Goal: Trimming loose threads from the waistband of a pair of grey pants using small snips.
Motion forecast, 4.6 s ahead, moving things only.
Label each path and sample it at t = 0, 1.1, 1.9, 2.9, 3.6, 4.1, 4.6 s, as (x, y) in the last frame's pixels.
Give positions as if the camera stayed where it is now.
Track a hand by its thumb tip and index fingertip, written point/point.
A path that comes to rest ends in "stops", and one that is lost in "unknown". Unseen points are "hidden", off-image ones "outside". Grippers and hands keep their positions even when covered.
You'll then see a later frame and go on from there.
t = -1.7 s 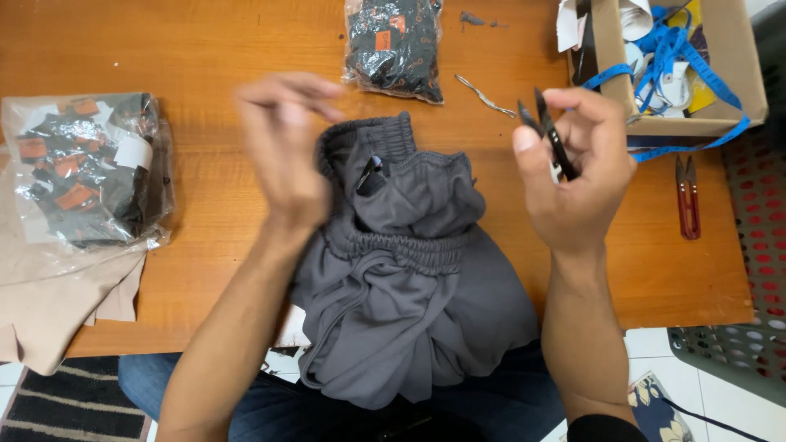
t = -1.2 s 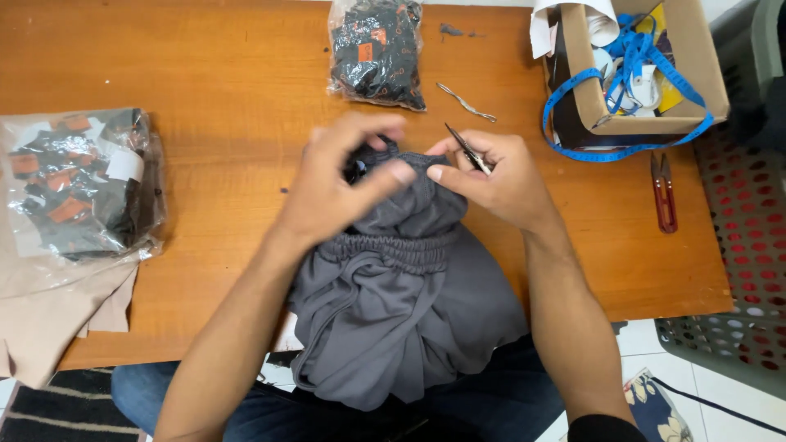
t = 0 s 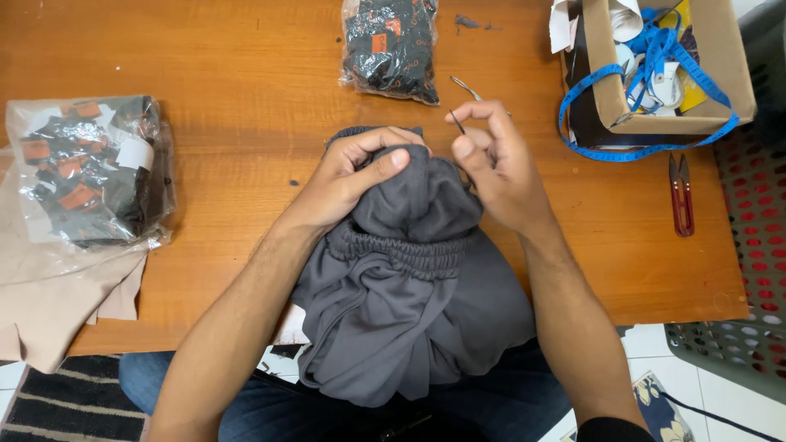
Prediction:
black thread snips: (464, 133) (474, 176) (477, 173) (482, 166) (481, 176) (471, 179) (483, 177)
right hand: (456, 137)/(449, 117) (435, 175)/(441, 154) (437, 171)/(441, 157) (447, 171)/(454, 145) (437, 175)/(448, 152) (439, 169)/(440, 157) (442, 167)/(444, 151)

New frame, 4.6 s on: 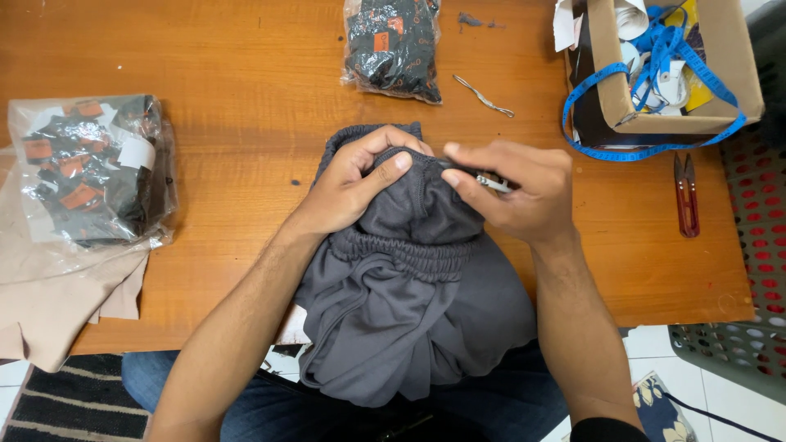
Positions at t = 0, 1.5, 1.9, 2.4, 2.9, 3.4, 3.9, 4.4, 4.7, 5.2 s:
black thread snips: (485, 178) (482, 153) (487, 148) (486, 140) (486, 134) (491, 135) (490, 144) (482, 157) (484, 152) (487, 149)
left hand: (407, 153)/(424, 155) (415, 154)/(431, 152) (414, 153)/(431, 151) (417, 155)/(431, 155) (418, 156)/(432, 156) (414, 155)/(428, 150) (413, 160)/(425, 163) (433, 174)/(432, 158) (424, 166)/(431, 165) (418, 173)/(415, 163)
right hand: (444, 167)/(446, 151) (438, 177)/(445, 164) (443, 176)/(448, 156) (455, 144)/(450, 154) (460, 134)/(450, 155) (460, 148)/(453, 153) (449, 162)/(444, 153) (441, 169)/(437, 160) (446, 168)/(442, 160) (449, 165)/(445, 158)

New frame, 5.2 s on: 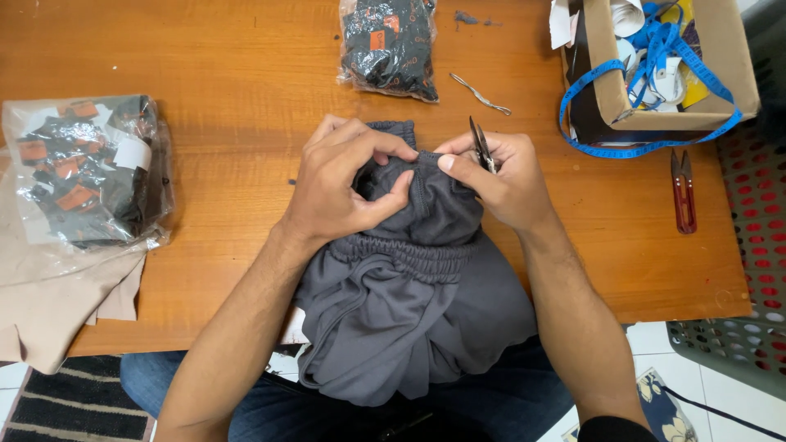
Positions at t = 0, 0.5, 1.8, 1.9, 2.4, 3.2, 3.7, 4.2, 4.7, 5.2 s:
black thread snips: (483, 146) (479, 150) (507, 127) (504, 125) (504, 168) (493, 174) (487, 147) (495, 146) (487, 161) (498, 153)
left hand: (414, 171)/(411, 160) (418, 166)/(415, 167) (400, 205)/(394, 176) (399, 207)/(398, 178) (408, 202)/(407, 180) (408, 200)/(407, 177) (416, 203)/(410, 180) (410, 176)/(385, 191) (407, 172)/(416, 136) (415, 161)/(418, 139)
right hand: (445, 163)/(441, 156) (441, 167)/(438, 158) (475, 141)/(467, 138) (472, 137)/(464, 133) (446, 169)/(456, 163) (425, 197)/(444, 164) (438, 188)/(444, 142) (451, 167)/(456, 145) (445, 165)/(446, 156) (445, 171)/(452, 161)

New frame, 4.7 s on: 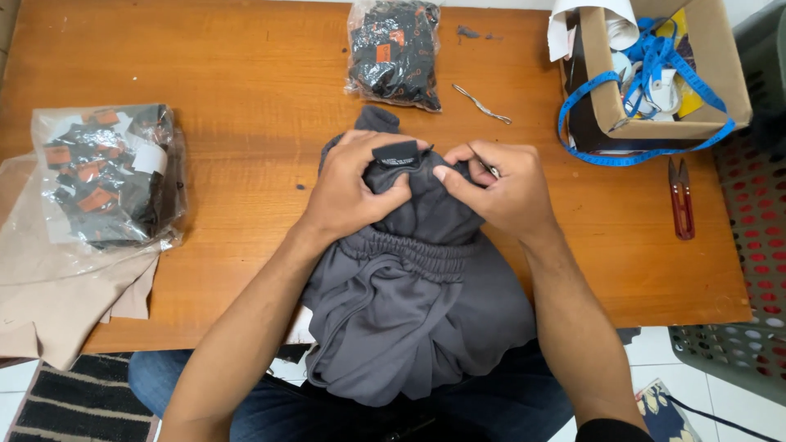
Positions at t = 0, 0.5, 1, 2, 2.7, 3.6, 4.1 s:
black thread snips: (488, 167) (498, 159) (487, 150) (500, 147) (480, 172) (460, 174) (459, 172)
left hand: (411, 177)/(420, 143) (418, 167)/(421, 146) (407, 157)/(408, 162) (422, 181)/(424, 154) stops

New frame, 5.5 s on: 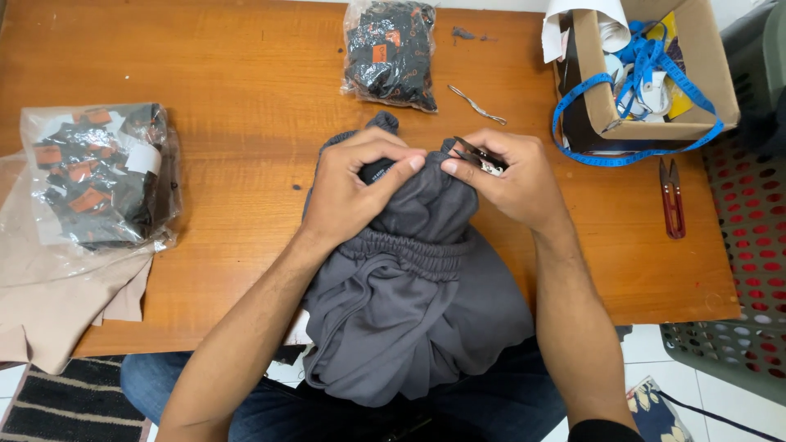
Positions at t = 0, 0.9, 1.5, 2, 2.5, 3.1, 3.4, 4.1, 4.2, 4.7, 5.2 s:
black thread snips: (479, 156) (498, 155) (506, 150) (500, 157) (487, 171) (483, 147) (500, 194) (469, 194) stops
left hand: (422, 160)/(423, 158) (413, 189)/(401, 176) (418, 174)/(419, 182) (418, 171)/(415, 182) (425, 178)/(419, 188) (421, 180)/(421, 189) (419, 184)/(419, 196) stops
right hand: (444, 164)/(449, 154) (467, 162)/(469, 152) (455, 179)/(459, 167) (450, 178)/(456, 151) (444, 179)/(446, 176) (489, 149)/(463, 129) (450, 197)/(461, 174) (449, 193)/(450, 188) (453, 194)/(454, 189) (447, 192)/(448, 190) (446, 190)/(448, 195)

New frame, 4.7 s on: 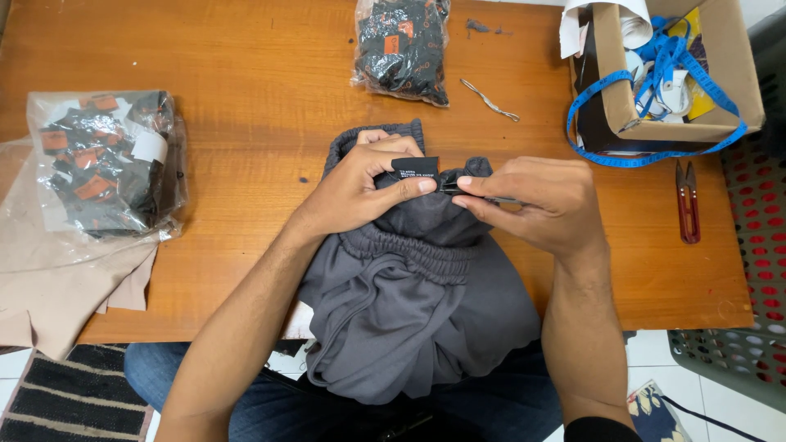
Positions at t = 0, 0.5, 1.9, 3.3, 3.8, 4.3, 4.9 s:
black thread snips: (479, 193) (477, 193) (482, 170) (500, 142) (515, 133) stops
left hand: (433, 184)/(427, 196) (434, 186)/(428, 194) (427, 163)/(431, 182) (442, 185)/(441, 140) (432, 174)/(430, 153) (436, 166)/(436, 160) (320, 354)/(346, 296)
right hand: (458, 190)/(460, 188) (457, 188)/(459, 193) (451, 176)/(463, 173) (467, 150)/(473, 155) (481, 145)/(483, 155) (479, 147)/(478, 157) (475, 143)/(496, 161)

